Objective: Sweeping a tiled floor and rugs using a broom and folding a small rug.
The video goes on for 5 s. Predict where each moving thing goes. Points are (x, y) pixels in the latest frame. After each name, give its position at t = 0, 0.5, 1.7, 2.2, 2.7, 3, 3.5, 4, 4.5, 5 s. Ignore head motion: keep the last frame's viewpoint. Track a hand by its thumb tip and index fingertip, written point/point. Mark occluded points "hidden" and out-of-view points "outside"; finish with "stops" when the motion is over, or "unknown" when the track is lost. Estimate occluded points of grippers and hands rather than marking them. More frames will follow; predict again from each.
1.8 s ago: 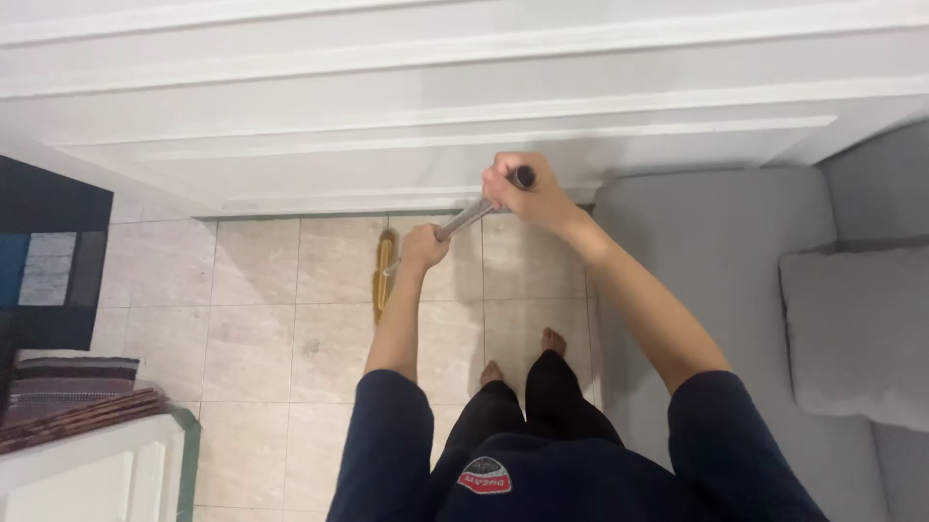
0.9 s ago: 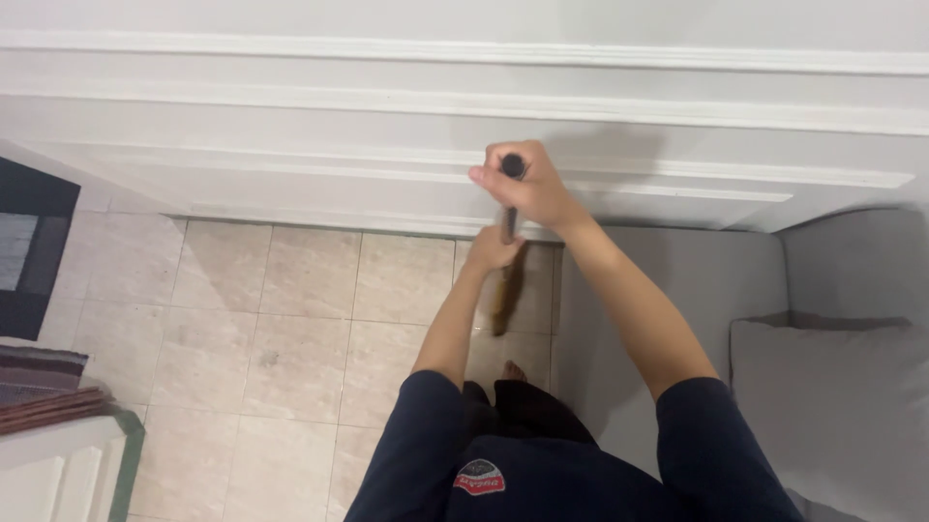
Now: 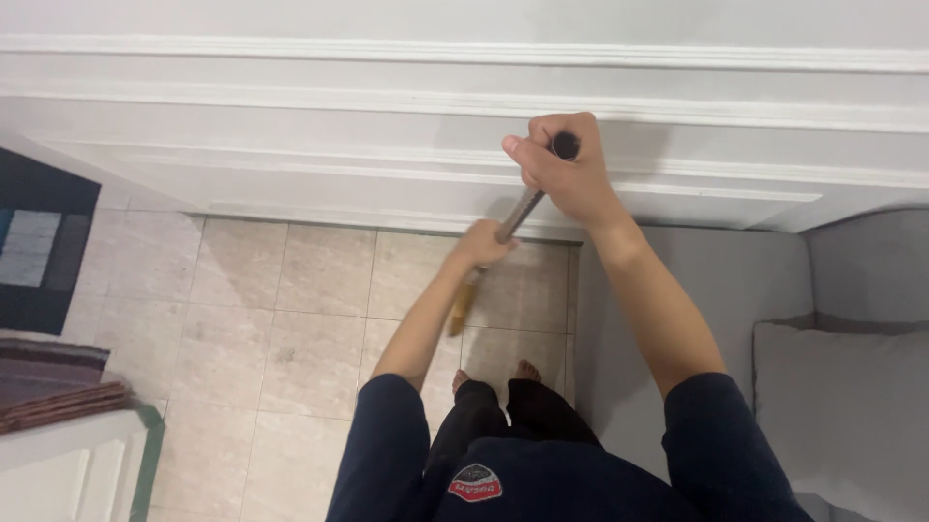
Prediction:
broom with metal handle and yellow head: (504, 233) (499, 243) (415, 264) (290, 240) (283, 232) (323, 249) (260, 233) (191, 197) (244, 331) (367, 364)
left hand: (518, 243)/(504, 243) (518, 246)/(513, 243) (456, 256)/(452, 262) (327, 242)/(325, 233) (337, 236)/(334, 236) (381, 244)/(378, 248) (306, 228)/(304, 231) (242, 207)/(235, 207) (284, 308)/(294, 334) (377, 339)/(396, 353)
right hand: (512, 139)/(555, 172) (427, 194)/(476, 200) (292, 227)/(344, 227) (253, 218)/(291, 214) (184, 151)/(232, 169) (186, 198)/(233, 208) (176, 198)/(218, 209) (83, 116)/(119, 118) (15, 275)/(61, 246) (212, 380)/(245, 346)

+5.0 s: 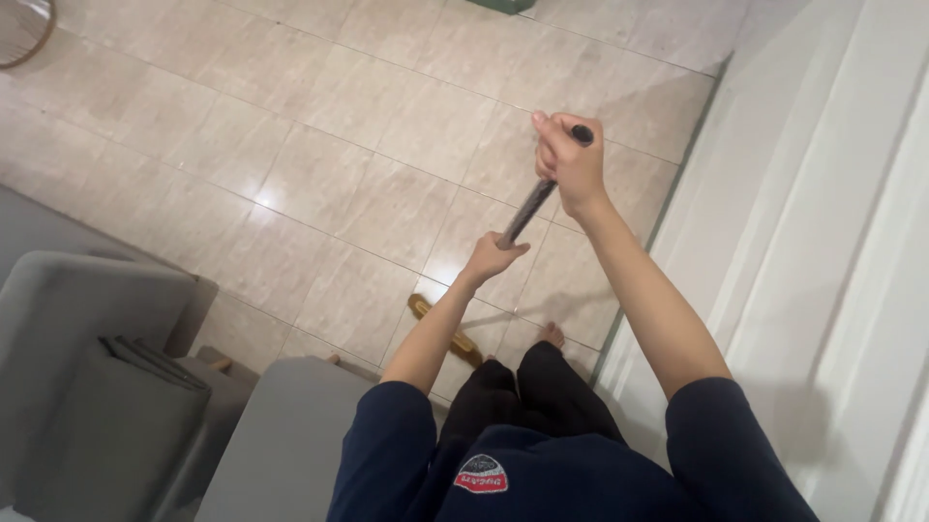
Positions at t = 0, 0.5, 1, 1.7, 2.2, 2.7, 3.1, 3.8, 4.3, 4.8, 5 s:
broom with metal handle and yellow head: (507, 241) (571, 187) (606, 210) (674, 145) (623, 182) (593, 111) (456, 133) (566, 45) outside (592, 30) outside
left hand: (528, 245)/(509, 258) (592, 183)/(578, 195) (616, 218)/(593, 228) (673, 161)/(653, 169) (626, 190)/(607, 204) (605, 124)/(595, 129) (474, 142)/(458, 155) (572, 65)/(569, 75) (582, 27)/(570, 50) (598, 42)/(596, 41) (617, 7)/(618, 20)
right hand: (540, 112)/(564, 148) (579, 144)/(619, 165) (679, 60)/(712, 94) (751, 69)/(786, 94) (675, 79)/(724, 103) (617, 22)/(654, 50) outside/(540, 26) outside outside outside outside

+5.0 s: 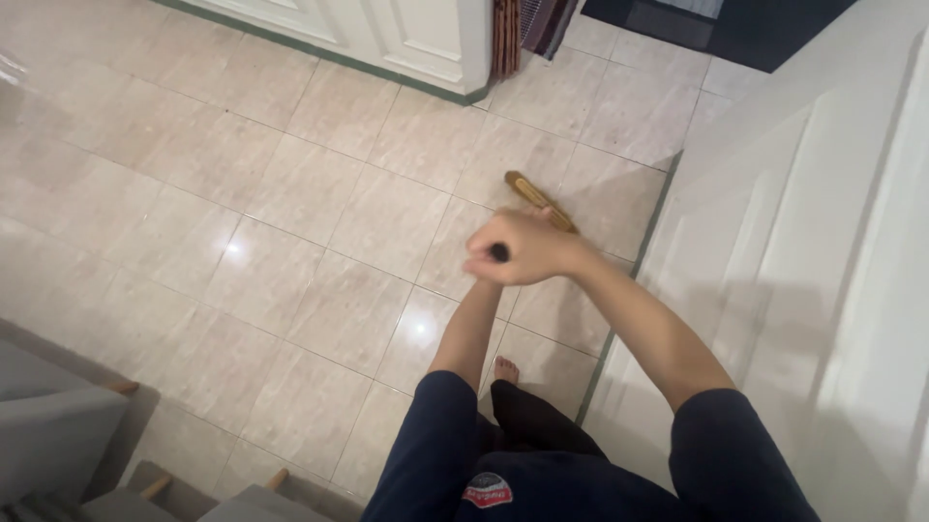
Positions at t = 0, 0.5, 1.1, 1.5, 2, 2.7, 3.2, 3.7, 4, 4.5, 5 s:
broom with metal handle and yellow head: (531, 212) (538, 224) (566, 167) (563, 204) (575, 236) (690, 340) (698, 268) (724, 333) (703, 342) (708, 260) (698, 203)
left hand: (538, 203)/(541, 211) (558, 229)/(536, 246) (581, 187)/(576, 192) (584, 215)/(563, 228) (599, 240)/(587, 232) (678, 363)/(659, 336) (684, 283)/(684, 271) (710, 370)/(682, 345) (692, 374)/(667, 360) (707, 273)/(698, 270) (709, 219)/(704, 214)
right hand: (469, 269)/(508, 260) (561, 144)/(617, 150) (537, 231)/(567, 218) (589, 78)/(626, 116) (544, 270)/(585, 275) (825, 241)/(804, 298) (772, 267)/(746, 307) (897, 259)/(891, 315) (795, 253)/(809, 303) (743, 272)/(773, 303) outside

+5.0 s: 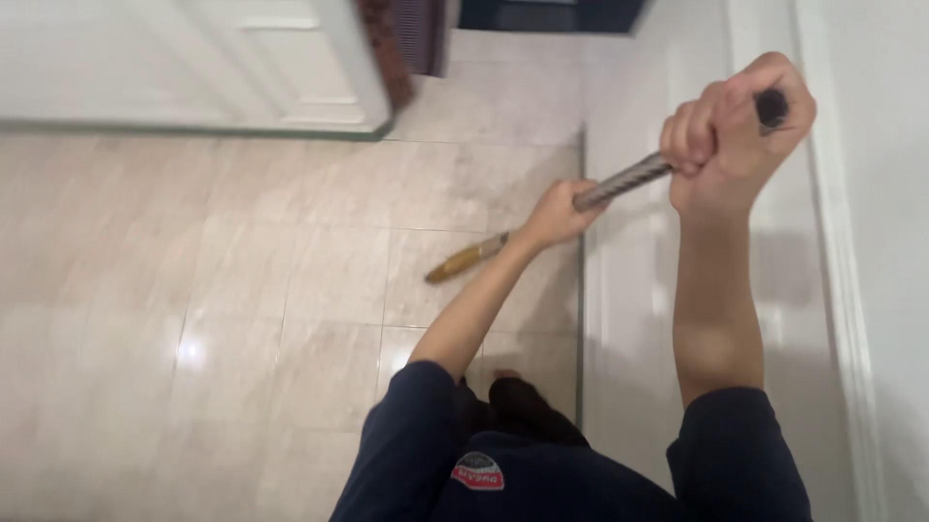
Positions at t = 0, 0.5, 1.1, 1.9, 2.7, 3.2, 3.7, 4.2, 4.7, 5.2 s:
broom with metal handle and yellow head: (584, 200) (340, 385) (297, 511) (326, 356) (179, 508) (198, 414) (98, 465) outside (70, 410) (176, 283)
left hand: (605, 204)/(601, 200) (365, 336)/(365, 342) (321, 456)/(322, 461) (353, 306)/(359, 309) (223, 455)/(226, 463) (245, 345)/(236, 336) (163, 390)/(173, 402) (85, 506)/(83, 519) (148, 374)/(150, 379) (221, 235)/(206, 217)
right hand: (745, 83)/(738, 107) (283, 315)/(342, 304) outside/(275, 499) (254, 390)/(298, 349) outside/(136, 518) (43, 506)/(82, 459) outside outside outside outside/(43, 291)

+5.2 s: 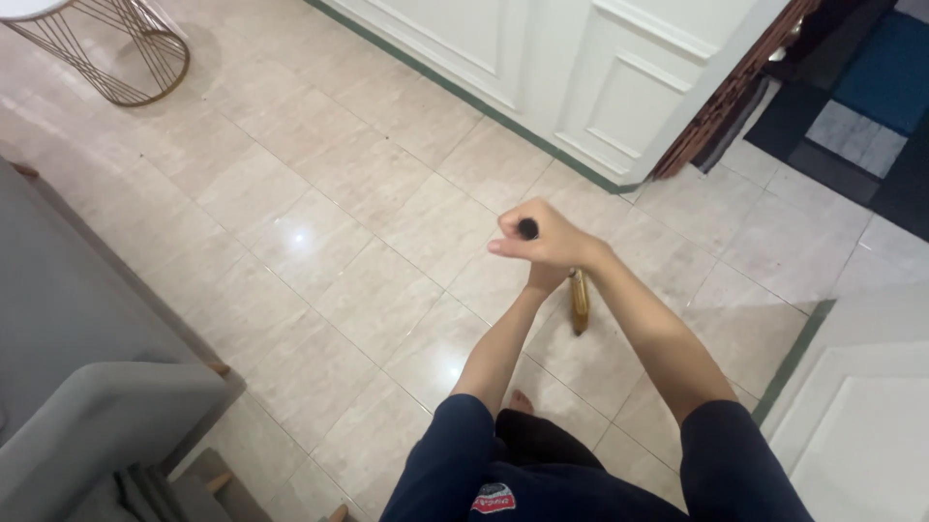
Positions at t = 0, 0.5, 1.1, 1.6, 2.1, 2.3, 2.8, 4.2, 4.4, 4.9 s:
broom with metal handle and yellow head: (563, 271) (463, 245) (257, 267) (343, 214) (507, 183) (529, 200) (437, 92) (601, 100) (590, 43) (508, 27)
left hand: (577, 240)/(572, 218) (478, 240)/(474, 247) (287, 267)/(282, 272) (365, 222)/(364, 227) (536, 200)/(536, 203) (553, 200)/(557, 182) (470, 118)/(468, 124) (634, 115)/(643, 94) (612, 88)/(613, 88) (515, 60)/(515, 61)
right hand: (490, 248)/(535, 238) (498, 190)/(531, 203) (246, 243)/(283, 237) (336, 169)/(363, 182) (476, 118)/(515, 129) (450, 133)/(487, 132) (429, 1)/(462, 20) outside/(608, 14) outside outside

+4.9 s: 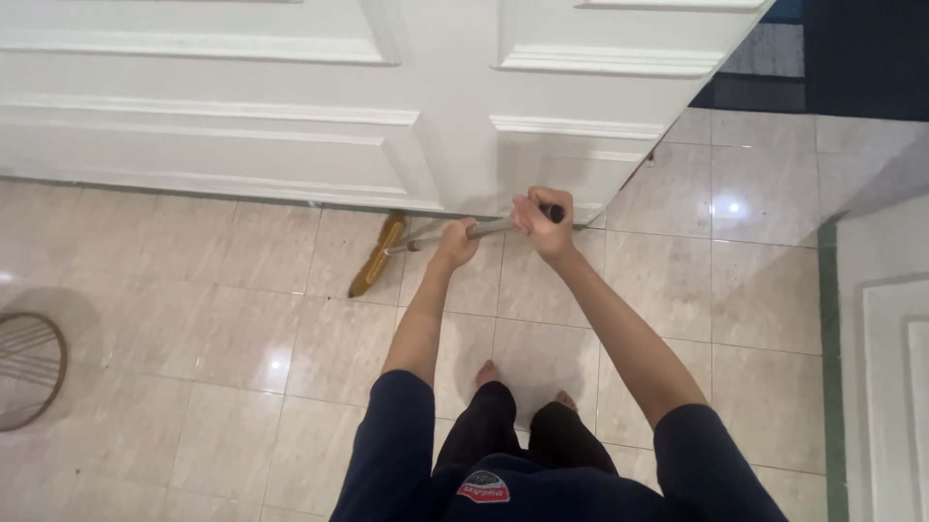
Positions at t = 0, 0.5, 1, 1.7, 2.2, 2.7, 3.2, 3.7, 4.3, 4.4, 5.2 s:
broom with metal handle and yellow head: (473, 231) (620, 234) (800, 241) (798, 253) (879, 181) (867, 196) (903, 172) outside outside outside outside
left hand: (480, 230)/(480, 229) (625, 239)/(624, 236) (796, 242)/(774, 240) (783, 265)/(773, 261) (862, 211)/(867, 206) (847, 231)/(822, 239) (874, 229)/(863, 213) (923, 212)/(893, 220) outside/(924, 179) outside (924, 162)/(911, 166)
right hand: (517, 198)/(540, 221) (669, 178)/(710, 208) outside (893, 238)/outside outside outside outside outside outside outside outside

